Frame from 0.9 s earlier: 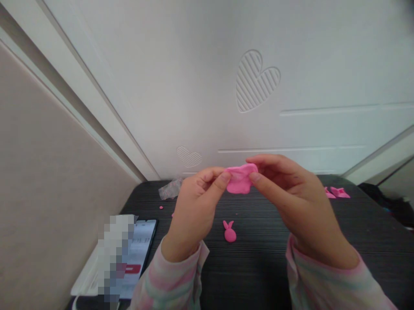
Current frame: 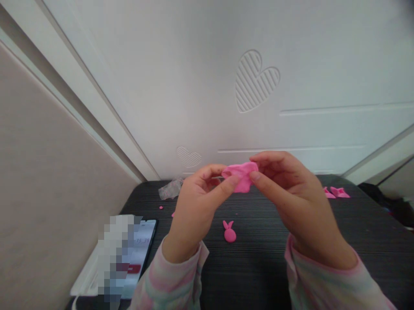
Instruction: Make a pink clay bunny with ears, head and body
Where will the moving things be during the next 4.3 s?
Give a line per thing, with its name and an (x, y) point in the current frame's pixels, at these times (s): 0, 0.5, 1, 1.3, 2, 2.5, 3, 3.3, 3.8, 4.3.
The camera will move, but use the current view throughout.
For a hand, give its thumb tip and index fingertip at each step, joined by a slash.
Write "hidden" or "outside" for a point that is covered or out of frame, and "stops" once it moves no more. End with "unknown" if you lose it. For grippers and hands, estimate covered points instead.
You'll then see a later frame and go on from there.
left hand: (236, 177)/(236, 174) (233, 177)/(239, 173) (237, 179)/(239, 179) (231, 174)/(239, 176) (229, 172)/(230, 168) (246, 185)/(246, 176) (251, 194)/(248, 186) (247, 190)/(249, 186) (246, 185)/(235, 186) (237, 183)/(242, 181)
right hand: (250, 174)/(249, 163) (250, 174)/(250, 163) (250, 173)/(250, 162) (250, 172)/(250, 162) (248, 176)/(248, 165) (246, 175)/(249, 162) (248, 174)/(248, 167) (251, 173)/(245, 169) (252, 175)/(246, 173) (245, 182)/(240, 166)

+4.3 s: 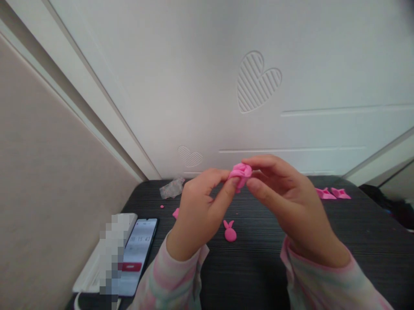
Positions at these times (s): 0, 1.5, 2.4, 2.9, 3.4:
left hand: (238, 182)/(243, 181) (203, 158)/(235, 162) (217, 171)/(223, 151) (270, 206)/(258, 163) (243, 180)/(240, 163)
right hand: (246, 182)/(241, 166) (232, 191)/(234, 182) (275, 210)/(238, 162) (282, 168)/(264, 143) (271, 175)/(263, 151)

